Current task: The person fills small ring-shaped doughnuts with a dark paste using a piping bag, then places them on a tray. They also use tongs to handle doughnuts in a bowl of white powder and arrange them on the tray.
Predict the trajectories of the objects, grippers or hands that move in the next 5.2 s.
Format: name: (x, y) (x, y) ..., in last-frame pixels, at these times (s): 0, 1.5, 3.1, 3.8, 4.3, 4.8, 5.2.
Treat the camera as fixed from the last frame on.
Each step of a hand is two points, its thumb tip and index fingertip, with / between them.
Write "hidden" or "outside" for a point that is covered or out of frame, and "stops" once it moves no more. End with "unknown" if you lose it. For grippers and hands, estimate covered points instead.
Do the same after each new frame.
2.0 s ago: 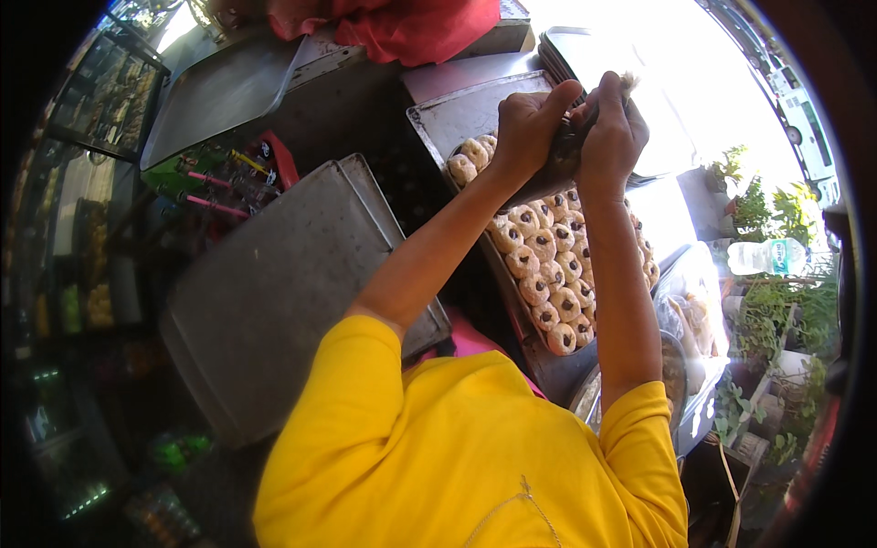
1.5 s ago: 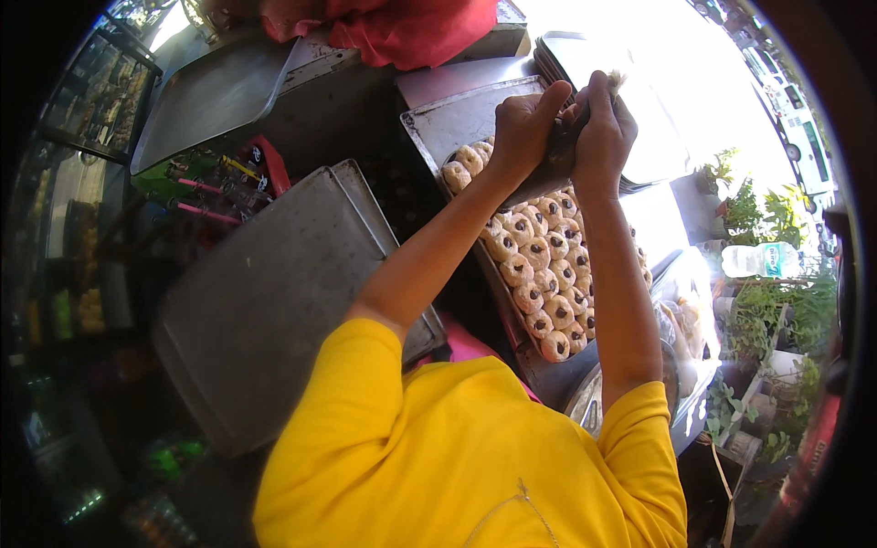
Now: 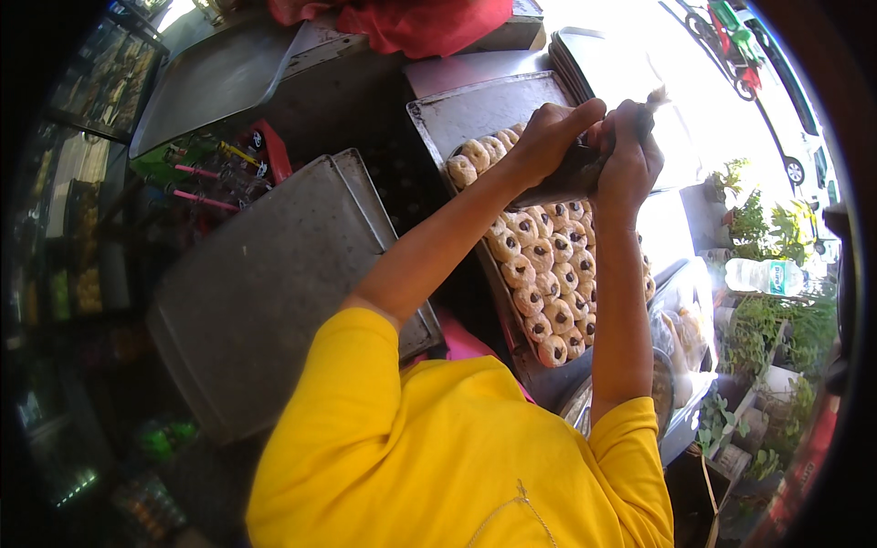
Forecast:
piping bag of dark paste: (578, 164) (597, 147) (576, 119) (588, 88) (582, 94) (590, 86) (560, 97)
left hand: (594, 104)/(592, 146) (610, 88)/(612, 124) (580, 62)/(587, 85) (595, 31)/(600, 58) (593, 41)/(595, 70) (592, 30)/(596, 61) (567, 46)/(568, 74)
right hand: (632, 103)/(606, 121) (642, 87)/(621, 100) (606, 57)/(589, 64) (623, 28)/(606, 39) (619, 37)/(601, 49) (626, 27)/(608, 41) (590, 41)/(573, 55)

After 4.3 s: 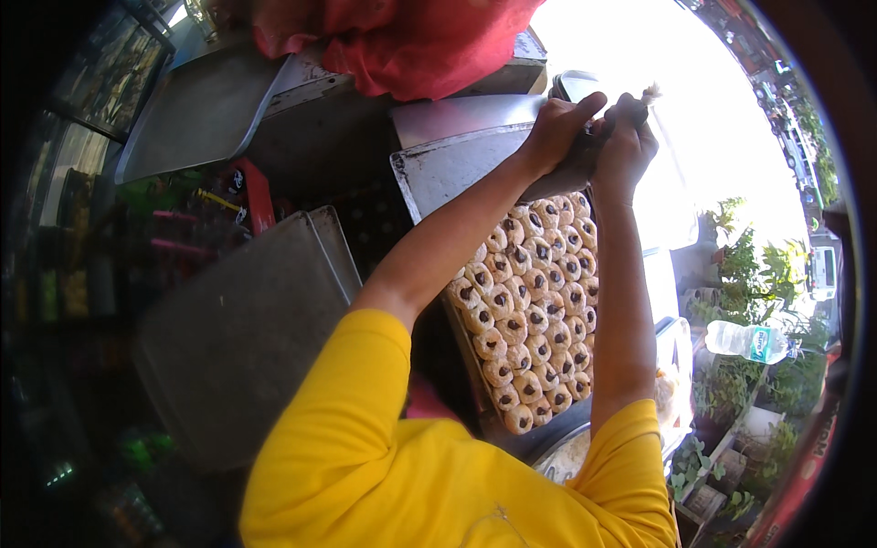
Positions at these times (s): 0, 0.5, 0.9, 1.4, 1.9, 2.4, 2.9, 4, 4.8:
piping bag of dark paste: (577, 162) (586, 155) (552, 166) (570, 164) (528, 164) (544, 163) (545, 188) (518, 179) (537, 189)
left hand: (597, 101)/(595, 133) (597, 89)/(597, 123) (567, 107)/(565, 136) (590, 100)/(586, 128) (535, 99)/(541, 131) (561, 93)/(559, 126) (548, 120)/(558, 155) (512, 113)/(524, 150) (532, 105)/(542, 146)
right hand: (626, 100)/(605, 111) (637, 90)/(614, 106) (594, 103)/(572, 119) (627, 96)/(600, 114) (566, 94)/(545, 106) (596, 89)/(569, 107) (582, 118)/(562, 130) (550, 101)/(530, 127) (589, 102)/(561, 123)

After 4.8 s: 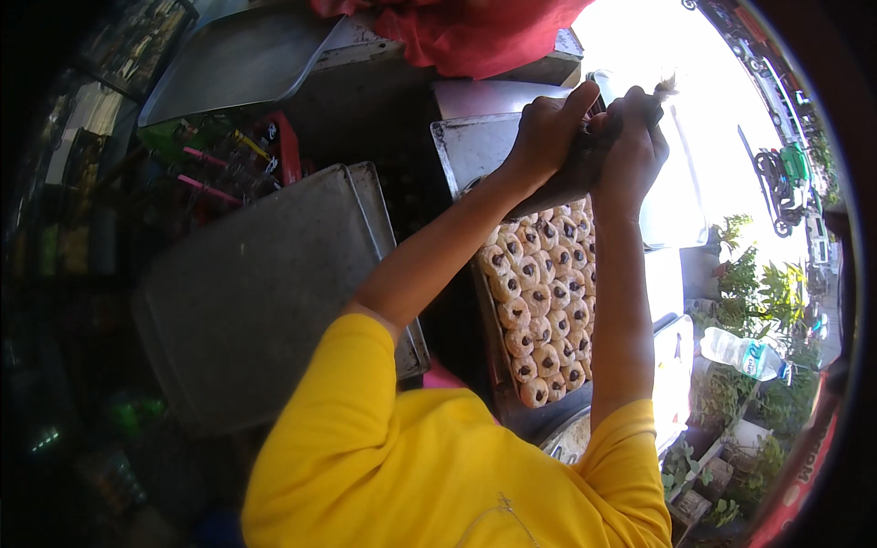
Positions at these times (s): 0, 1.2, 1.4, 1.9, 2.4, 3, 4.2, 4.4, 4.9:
piping bag of dark paste: (580, 164) (574, 155) (548, 144) (541, 147) (564, 133) (546, 141) (554, 224) (566, 255) (651, 349)
left hand: (583, 90)/(583, 129) (584, 79)/(579, 114) (556, 72)/(555, 110) (553, 87)/(547, 123) (573, 64)/(569, 97) (554, 77)/(552, 118) (537, 197)/(562, 217) (568, 212)/(577, 250) (679, 339)/(665, 344)
right hand: (635, 95)/(608, 109) (638, 86)/(609, 99) (605, 71)/(575, 86) (588, 82)/(566, 94) (619, 63)/(595, 76) (590, 76)/(566, 92) (502, 265)/(521, 250) (504, 331)/(512, 304) (600, 490)/(626, 488)

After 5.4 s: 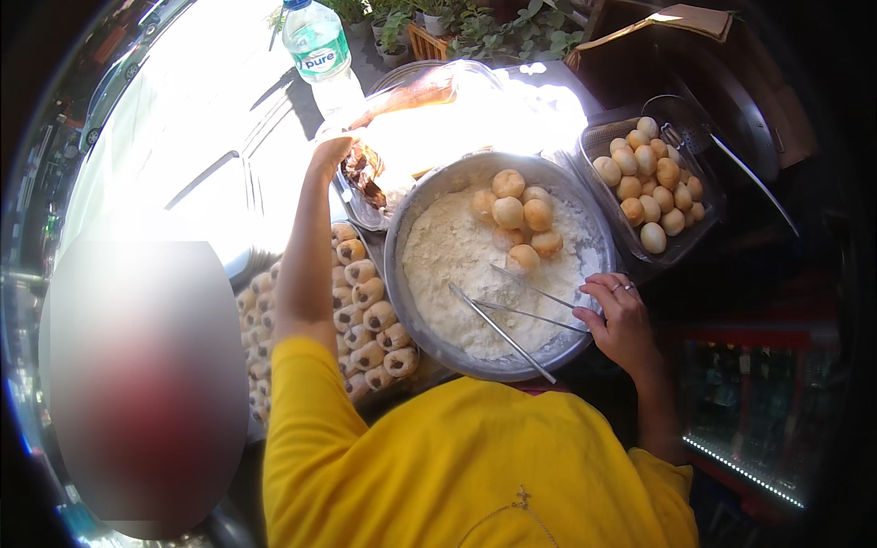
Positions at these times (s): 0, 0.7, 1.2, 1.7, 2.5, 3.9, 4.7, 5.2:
metal tongs: (539, 300) (565, 263) (496, 277) (506, 299) (489, 264) (398, 227) (496, 294) (492, 197)
thin metal rod: (503, 333) (488, 319) (409, 305) (413, 317) (405, 302) (291, 359) (304, 358) (332, 326)
small round doughnut: (522, 259) (522, 259) (463, 287) (449, 306) (455, 286) (346, 267) (318, 250) (318, 250)
left hand: (362, 134)/(350, 141) (555, 384)/(559, 373) (381, 306)/(389, 280) (368, 300)/(398, 292) (331, 292)/(379, 297) (222, 408)/(260, 392) (219, 419)/(257, 407) (232, 377)/(277, 368)
right hand: (581, 311)/(586, 284) (602, 276)/(583, 256) (531, 288)/(516, 264) (548, 297)/(523, 283) (529, 273)/(510, 252) (452, 216)/(423, 203) (527, 288)/(502, 268) (530, 197)/(524, 188)

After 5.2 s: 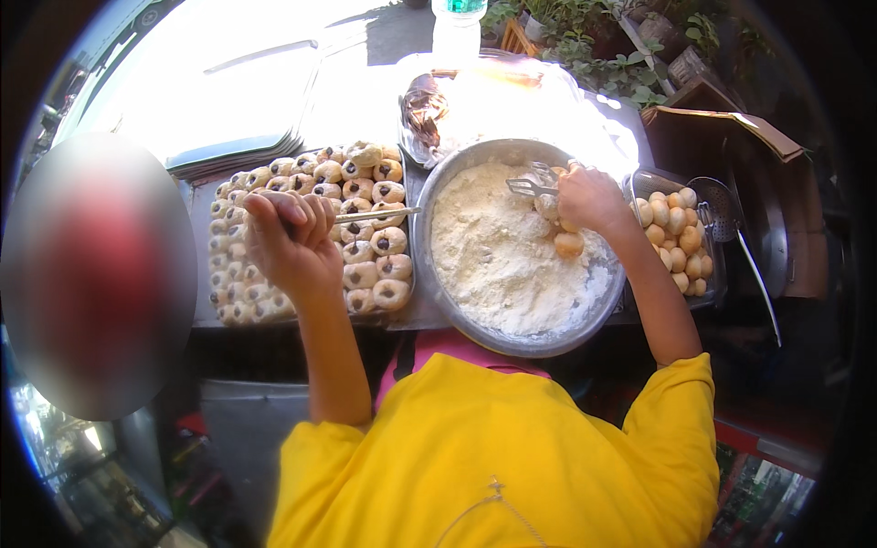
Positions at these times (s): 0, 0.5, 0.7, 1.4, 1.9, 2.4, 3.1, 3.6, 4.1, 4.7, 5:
metal tongs: (541, 182) (524, 258) (516, 253) (530, 259) (502, 204) (406, 164) (562, 247) (529, 273) (516, 261) (518, 259) (522, 258)
thin metal rod: (359, 216) (337, 228) (373, 218) (509, 228) (295, 194) (287, 213) (352, 205) (355, 219) (462, 236) (484, 228) (496, 215)
small round doughnut: (548, 207) (487, 242) (490, 236) (471, 213) (455, 195) (365, 177) stops
small round doughnut: hidden (534, 226) (534, 226) hidden hidden hidden (545, 201) (493, 256) (496, 250) (497, 247) (496, 242)
left hand: (239, 211)/(291, 225) (218, 234)/(275, 243) (268, 208)/(324, 228) (543, 215)/(530, 236) (223, 176)/(277, 196) (215, 194)/(264, 214) (254, 193)/(304, 213) (257, 213)/(312, 232) (438, 194)/(455, 230) (472, 179)/(483, 220) (533, 197)/(528, 222)
right hand: (574, 198)/(570, 189) (555, 284)/(548, 251) (546, 279)/(542, 250) (540, 273)/(536, 250) (542, 232)/(531, 207) (455, 172)/(438, 147) (579, 278)/(584, 256) (557, 300)/(555, 269) (546, 289)/(543, 260) (546, 290)/(545, 265) (548, 280)/(542, 258)

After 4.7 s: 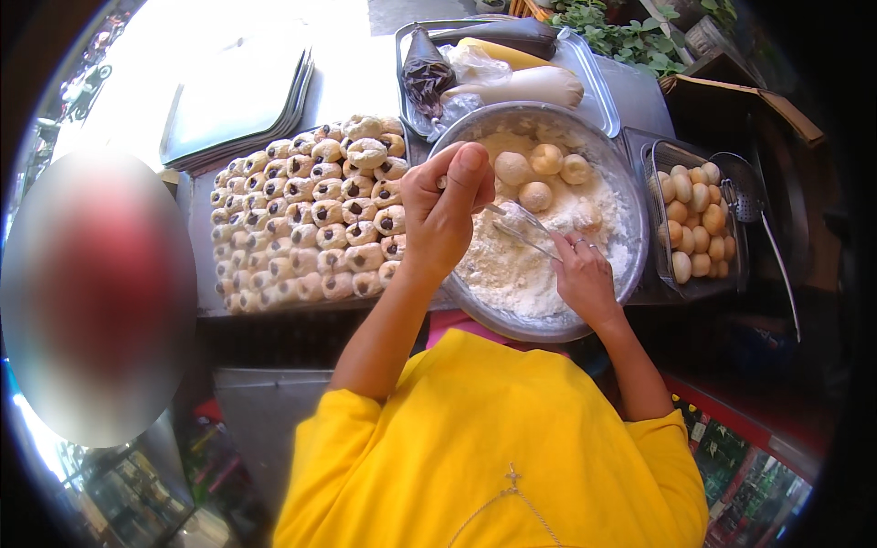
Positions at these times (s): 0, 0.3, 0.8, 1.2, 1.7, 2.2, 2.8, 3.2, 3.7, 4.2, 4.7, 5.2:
metal tongs: (532, 232) (536, 230) (538, 215) (391, 165) (514, 252) (512, 181) (514, 219) (515, 219) (518, 214) (392, 193) (531, 235) (515, 213)
thin metal rod: (488, 205) (503, 188) (296, 184) (277, 212) (285, 216) (322, 206) (437, 207) (446, 170) (289, 222) (286, 247) (297, 240) (323, 219)
small round doughnut: (508, 219) (508, 213) (506, 204) (364, 173) stops
small round doughnut: (511, 169) (511, 169) (511, 169) (511, 169) (511, 169) (502, 168) (480, 204) (483, 205) (475, 205) (337, 212) (356, 202) (356, 202)
small round doughnut: (534, 196) (534, 196) (534, 196) (534, 196) (534, 196) (523, 192) (531, 192) (531, 192) (531, 192) (531, 192) (531, 192) (493, 201)
left hand: (471, 151)/(487, 195) (544, 168)/(539, 194) (219, 168)/(279, 189) (211, 188)/(264, 208) (197, 218)/(246, 227) (224, 202)/(279, 216) (401, 156)/(428, 196) (469, 141)/(479, 176) (310, 181)/(353, 198) (228, 231)/(274, 250) (196, 260)/(241, 272) (192, 261)/(254, 266)
right hand: (562, 265)/(560, 238) (564, 253)/(557, 230) (572, 240)/(563, 214) (444, 164)/(421, 146) (546, 270)/(538, 236) (537, 209)/(536, 180) (545, 253)/(544, 222) (541, 248)/(538, 221) (553, 241)/(546, 216) (442, 200)/(424, 176) (560, 260)/(554, 232) (551, 235)/(546, 208)

